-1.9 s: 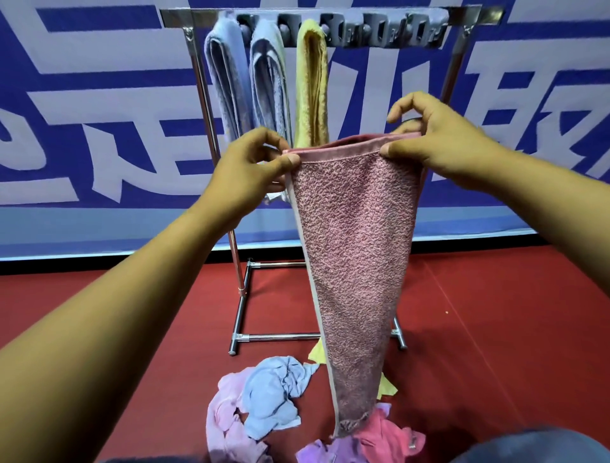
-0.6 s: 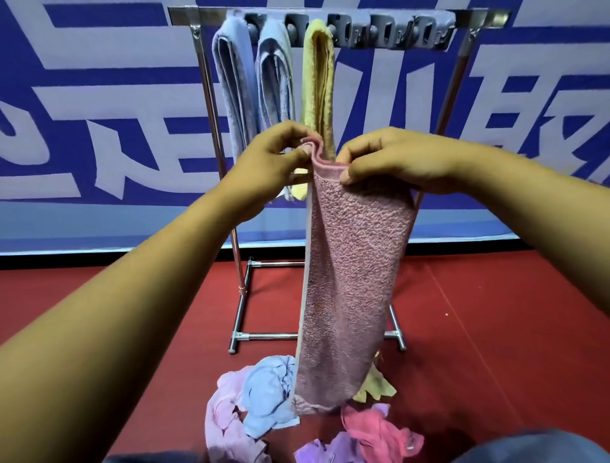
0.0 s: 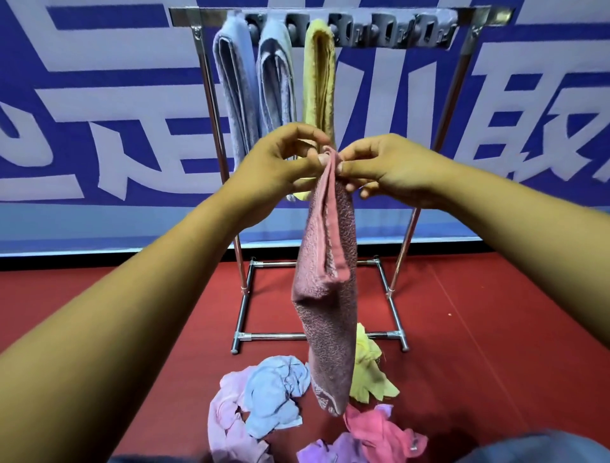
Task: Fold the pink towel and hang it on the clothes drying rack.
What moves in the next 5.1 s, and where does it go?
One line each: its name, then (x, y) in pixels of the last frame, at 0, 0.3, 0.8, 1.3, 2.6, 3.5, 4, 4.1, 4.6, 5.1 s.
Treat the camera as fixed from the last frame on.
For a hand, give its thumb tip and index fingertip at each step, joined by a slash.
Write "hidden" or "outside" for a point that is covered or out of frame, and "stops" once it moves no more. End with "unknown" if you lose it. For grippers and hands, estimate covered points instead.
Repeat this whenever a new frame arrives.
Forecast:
pink textured towel: (327, 282) (335, 277) (346, 246) (343, 248) (324, 239) (323, 255) (323, 269) (323, 268) (321, 268) (336, 290)
left hand: (327, 159)/(329, 146) (328, 156)/(328, 139) (349, 197)/(323, 143) (295, 181)/(299, 179) (277, 145)/(284, 139) (281, 157)/(280, 158) (274, 154)/(270, 156) (275, 154)/(273, 155) (286, 173)/(276, 173) (296, 179)/(292, 171)
right hand: (333, 170)/(330, 171) (338, 175)/(330, 175) (356, 135)/(369, 137) (371, 134)/(381, 138) (354, 144)/(372, 145) (381, 157)/(387, 160) (383, 154)/(384, 159) (384, 154)/(386, 158) (372, 170)/(376, 175) (374, 175)/(376, 181)

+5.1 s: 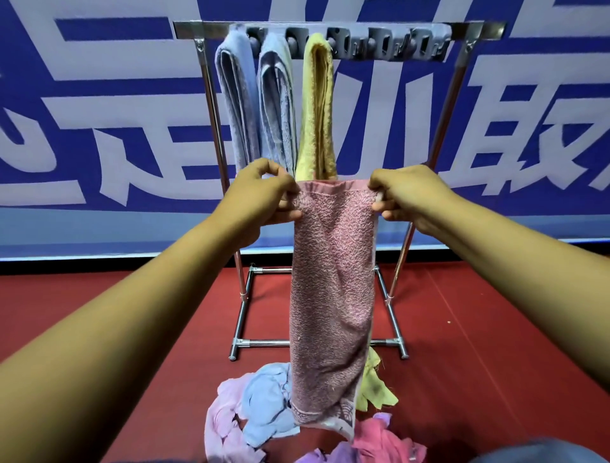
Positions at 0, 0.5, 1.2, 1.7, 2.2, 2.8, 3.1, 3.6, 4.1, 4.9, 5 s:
pink textured towel: (332, 296) (336, 292) (334, 306) (347, 293) (345, 283) (335, 302) (342, 287) (340, 270) (334, 289) (339, 248) (337, 248)
left hand: (294, 187)/(290, 179) (288, 199)/(320, 203) (317, 203)/(325, 199) (334, 199)/(330, 191) (342, 186)/(336, 185) (345, 181)/(331, 181) (328, 203)/(312, 192) (325, 186)/(308, 186) (328, 179)/(313, 157) (340, 147)/(341, 157) (338, 142)/(338, 151)
right hand: (370, 184)/(372, 189) (381, 191)/(372, 191) (361, 200)/(352, 197) (344, 192)/(346, 181) (343, 183)/(344, 178) (340, 190)/(338, 180) (353, 183)/(345, 173) (361, 179)/(352, 172) (338, 181)/(336, 177) (351, 232)/(366, 214) (350, 242)/(352, 226)

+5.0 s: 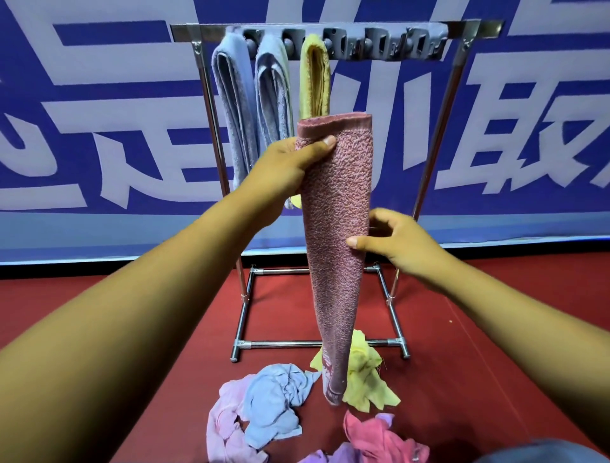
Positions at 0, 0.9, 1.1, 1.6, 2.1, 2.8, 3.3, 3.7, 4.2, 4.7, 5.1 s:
pink textured towel: (335, 248) (333, 237) (337, 237) (333, 252) (326, 257) (335, 257) (328, 266) (330, 273) (327, 265) (319, 242) (319, 241)
left hand: (333, 142)/(334, 152) (329, 112)/(331, 121) (333, 110)/(336, 120) (320, 123)/(329, 137) (321, 135)/(332, 146) (328, 191)/(346, 191) (320, 175)/(334, 180) (320, 233)/(330, 231) (317, 189)/(327, 190) (301, 152)/(309, 158) (298, 152)/(309, 159)
right hand: (348, 242)/(349, 227) (337, 205)/(344, 175) (324, 204)/(320, 192) (344, 157)/(346, 164) (345, 139)/(333, 147) (348, 157)/(339, 180) (342, 220)/(334, 219) (338, 203)/(334, 208) (345, 231)/(354, 217) (343, 271)/(335, 253) (336, 247)/(328, 256)

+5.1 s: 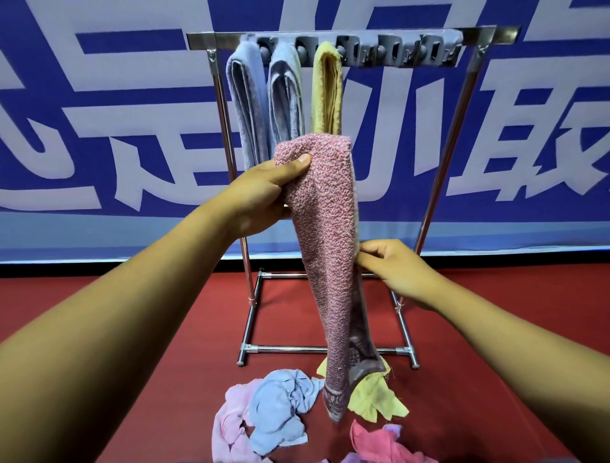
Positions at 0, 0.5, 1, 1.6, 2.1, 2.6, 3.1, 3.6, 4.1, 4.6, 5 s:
pink textured towel: (330, 248) (331, 240) (329, 224) (339, 219) (335, 227) (335, 247) (336, 270) (344, 277) (347, 280) stops
left hand: (310, 159)/(321, 166) (302, 147)/(310, 150) (314, 129)/(321, 136) (316, 118)/(326, 121) (327, 142)/(338, 146) (324, 154)/(333, 166) (328, 212)/(338, 213) (328, 227)/(337, 217) (336, 251)/(342, 243) (338, 226)/(351, 225) (333, 231)/(343, 226)
right hand: (347, 255)/(338, 263) (354, 260)/(350, 254) (336, 276)/(340, 275) (357, 306)/(353, 279) (356, 166)/(357, 173) (355, 184)/(358, 184) (344, 202)/(330, 205) (349, 206)/(341, 204) (346, 207)/(342, 204) (361, 250)/(361, 248) (350, 235)/(341, 225)

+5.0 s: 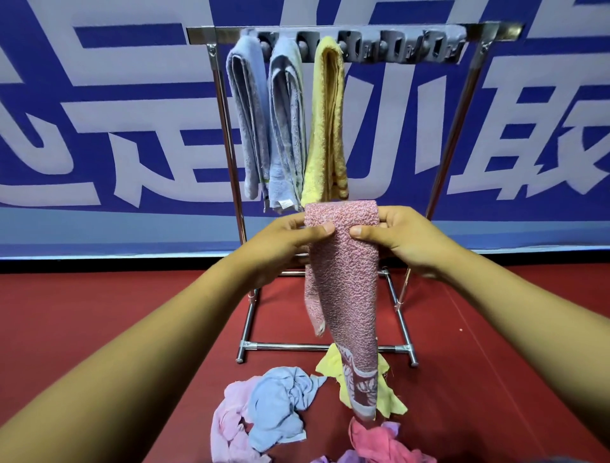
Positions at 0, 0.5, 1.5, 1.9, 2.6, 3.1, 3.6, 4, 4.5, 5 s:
pink textured towel: (346, 282) (352, 283) (343, 278) (346, 283) (350, 265) (352, 270) (351, 271) (365, 294) (355, 267) (376, 277)
left hand: (333, 229)/(343, 224) (345, 248)/(354, 235) (330, 243)/(342, 225) (333, 240)/(340, 229) (340, 244)/(318, 225) (355, 256)/(324, 210) (335, 260)/(344, 249) (354, 259)/(370, 244) (338, 255)/(356, 222) (331, 225)/(345, 244)
right hand: (351, 232)/(341, 222) (360, 218)/(352, 210) (353, 241)/(339, 209) (350, 232)/(344, 214) (354, 212)/(353, 194) (351, 234)/(355, 216) (364, 234)/(343, 222) (354, 222)/(350, 240) (358, 223)/(355, 232) (359, 223)/(353, 228)

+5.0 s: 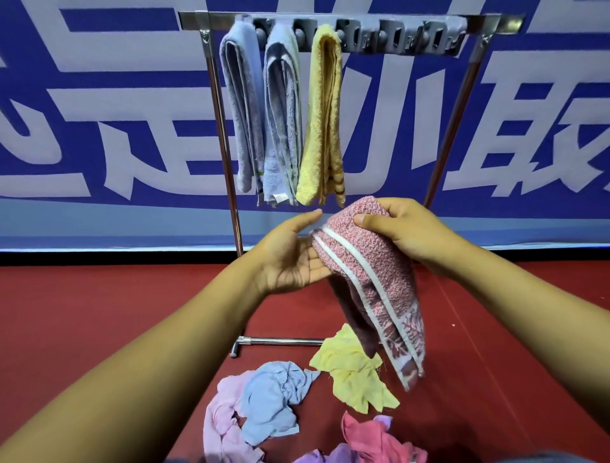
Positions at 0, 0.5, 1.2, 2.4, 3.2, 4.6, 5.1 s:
pink textured towel: (372, 272) (342, 262) (346, 291) (348, 262) (350, 267) (348, 243) (341, 228)
left hand: (327, 219)/(341, 239) (333, 210)/(357, 214) (340, 234)/(349, 230) (347, 215)/(354, 194) (345, 239)/(355, 211) (338, 206)/(349, 192) (337, 213)/(331, 181)
right hand: (355, 217)/(349, 222) (345, 233)/(384, 202) (335, 244)/(343, 244) (347, 231)/(346, 227) (369, 199)/(363, 206) (344, 255)/(379, 232) (338, 261)/(359, 251)

